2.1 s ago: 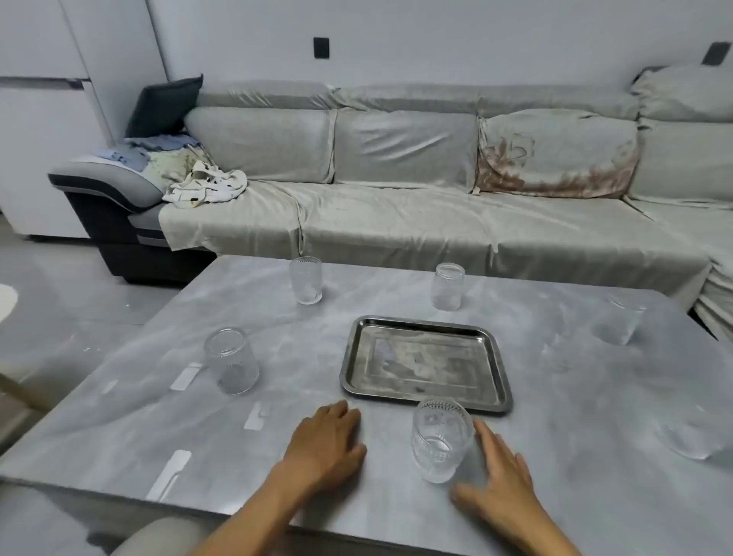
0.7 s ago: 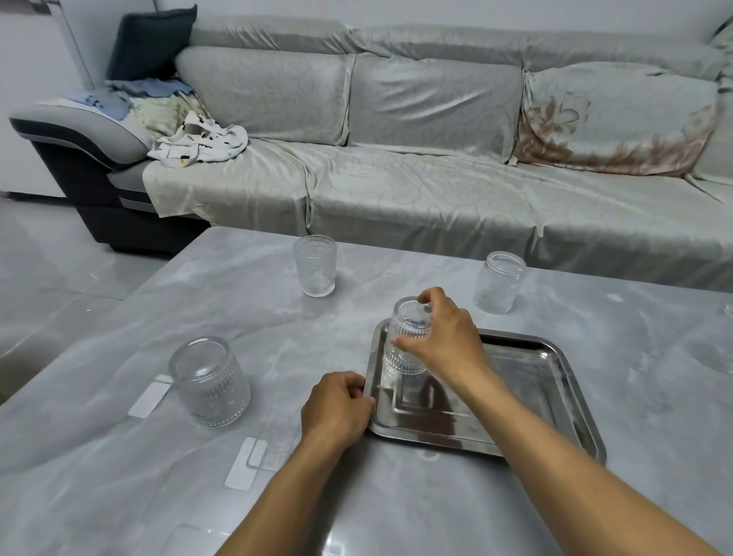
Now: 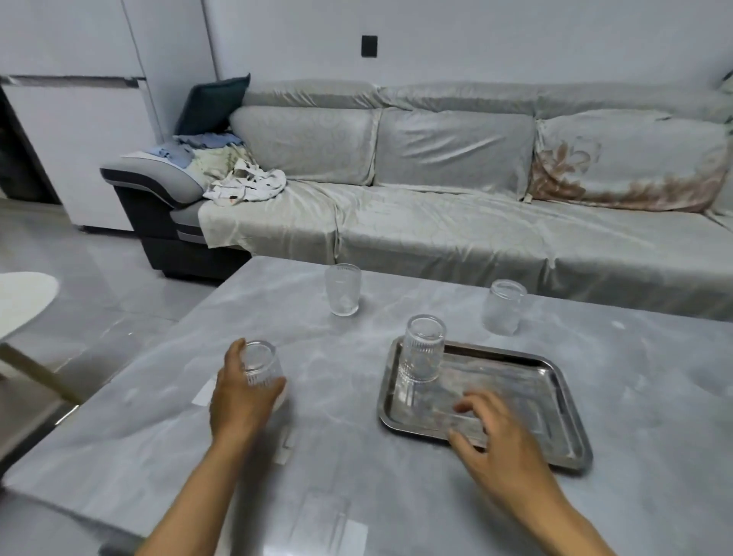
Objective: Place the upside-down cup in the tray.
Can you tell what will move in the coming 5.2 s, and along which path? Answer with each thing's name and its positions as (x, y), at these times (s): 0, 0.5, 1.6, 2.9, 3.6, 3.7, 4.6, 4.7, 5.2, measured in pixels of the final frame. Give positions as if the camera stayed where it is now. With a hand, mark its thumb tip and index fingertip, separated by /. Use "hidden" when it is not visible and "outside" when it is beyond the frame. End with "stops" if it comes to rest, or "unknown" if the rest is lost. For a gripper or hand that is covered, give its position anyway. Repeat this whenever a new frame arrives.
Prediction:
clear ribbed glass cup: (262, 370) (436, 373) (426, 379) stops
clear ribbed glass cup: outside outside outside (483, 390) (492, 346) (483, 354) (472, 349) stops
clear ribbed glass cup: (504, 306) (504, 306) (504, 306) (504, 306) (504, 306) (504, 306) (507, 305) (503, 306) (531, 294)
left hand: (286, 379)/(245, 343) (452, 406)/(427, 343) (388, 396)/(391, 368) (513, 437)/(477, 365) (420, 333)/(420, 318) (423, 336)/(421, 322) (365, 312)/(379, 309) (356, 312)/(376, 313) (390, 315)/(393, 313)
right hand: (449, 435)/(453, 416) (405, 399)/(437, 341) (434, 400)/(459, 361) (532, 394)/(531, 395) (465, 361)/(501, 329) (461, 366)/(493, 336) (515, 313)/(520, 281) (502, 305)/(515, 267) (534, 287)/(556, 281)

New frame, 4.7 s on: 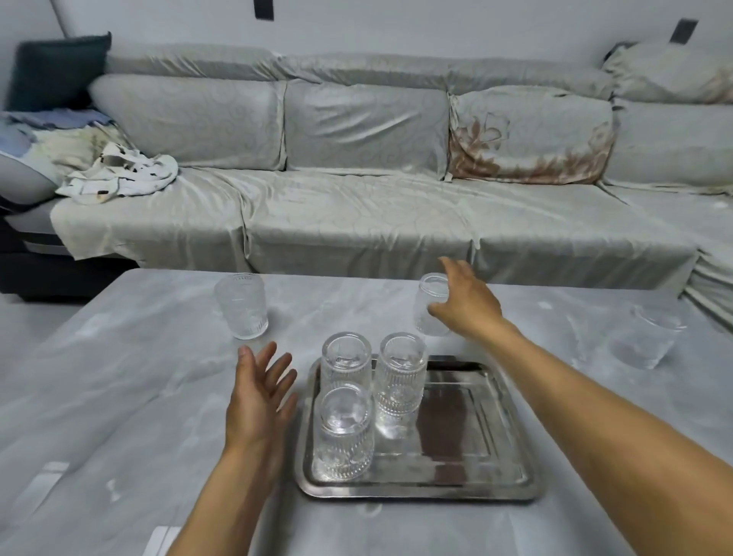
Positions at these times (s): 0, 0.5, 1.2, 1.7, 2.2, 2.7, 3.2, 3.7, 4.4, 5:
clear ribbed glass cup: (433, 304) (461, 290) (421, 433) (406, 428) stops
clear ribbed glass cup: (648, 336) (648, 336) (648, 336) (648, 336) (648, 336) (661, 332) (649, 363) (504, 372) (461, 383) (494, 400)
left hand: (246, 349)/(279, 340) (294, 346)/(301, 339) (347, 437)/(347, 417) (351, 434)/(348, 417) (633, 497)/(631, 413) (672, 539)/(637, 441) (648, 505)/(624, 459) (298, 399)/(304, 370) (304, 415)/(307, 392) (254, 317)/(243, 277)
right hand: (432, 307)/(442, 260) (464, 284)/(487, 274) (407, 437)/(426, 384) (388, 453)/(405, 383) (660, 397)/(682, 363) (646, 331)/(694, 302) (657, 348)/(680, 338) (483, 369)/(510, 337) (448, 378)/(472, 341) (373, 465)/(364, 435)

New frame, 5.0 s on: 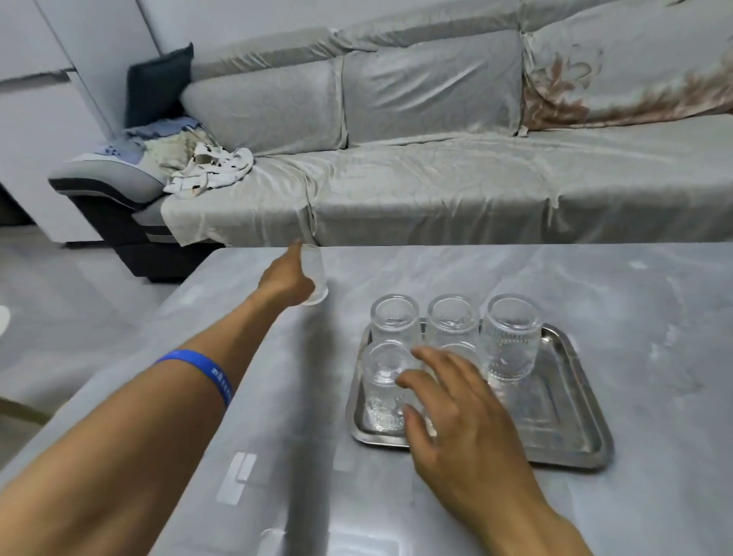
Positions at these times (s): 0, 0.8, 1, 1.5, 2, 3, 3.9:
clear ribbed glass cup: (310, 275) (521, 336) (574, 332) (550, 382) (523, 392) stops
left hand: (311, 284)/(301, 248) (479, 330)/(482, 342) (423, 319)/(423, 304) (393, 369)/(382, 337) (394, 367)/(385, 340) (401, 386)/(377, 314) (389, 333)/(395, 282)
right hand: (412, 414)/(403, 386) (498, 366)/(586, 281) (558, 346)/(637, 290) (521, 396)/(555, 330) (499, 404)/(528, 339) (523, 389)/(544, 310) (545, 338)/(519, 285)

